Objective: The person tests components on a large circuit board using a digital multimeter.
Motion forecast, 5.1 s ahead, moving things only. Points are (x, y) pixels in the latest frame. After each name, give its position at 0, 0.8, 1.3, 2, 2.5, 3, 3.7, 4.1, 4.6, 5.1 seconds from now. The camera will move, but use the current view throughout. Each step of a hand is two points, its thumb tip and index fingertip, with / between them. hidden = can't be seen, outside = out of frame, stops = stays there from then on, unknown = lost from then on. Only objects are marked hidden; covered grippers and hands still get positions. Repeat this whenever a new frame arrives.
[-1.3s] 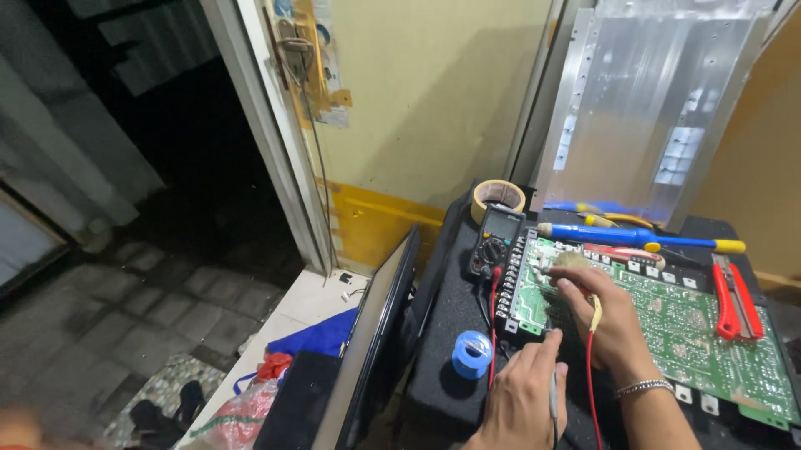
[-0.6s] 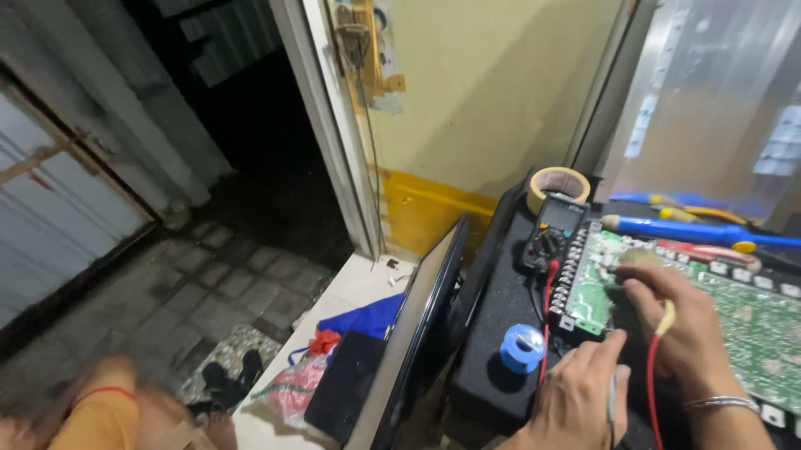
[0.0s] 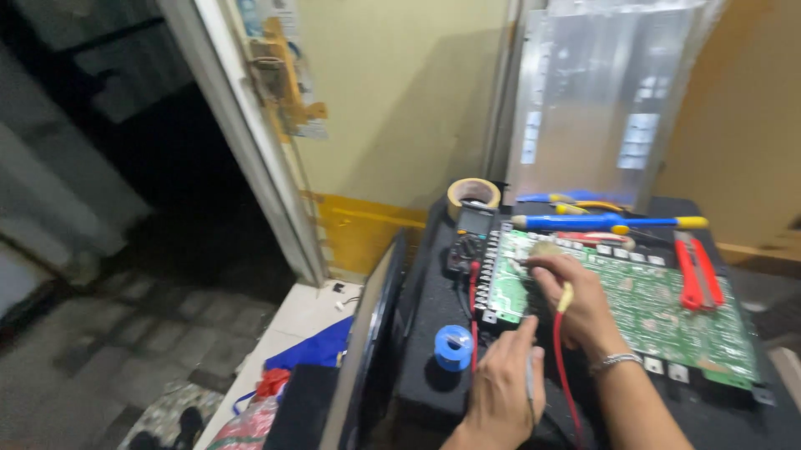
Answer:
red multimeter probe with yellow tape: (566, 292) (567, 286) (564, 288) (561, 294) (546, 302) (542, 304) (541, 303) (554, 298) (557, 296) (574, 303)
right hand: (535, 272)/(531, 261) (535, 269)/(530, 257) (532, 268)/(527, 258) (531, 272)/(527, 259) (523, 278)/(516, 264) (522, 281)/(514, 263) (520, 279)/(514, 264) (527, 275)/(522, 264) (530, 275)/(523, 264) (545, 280)/(539, 269)

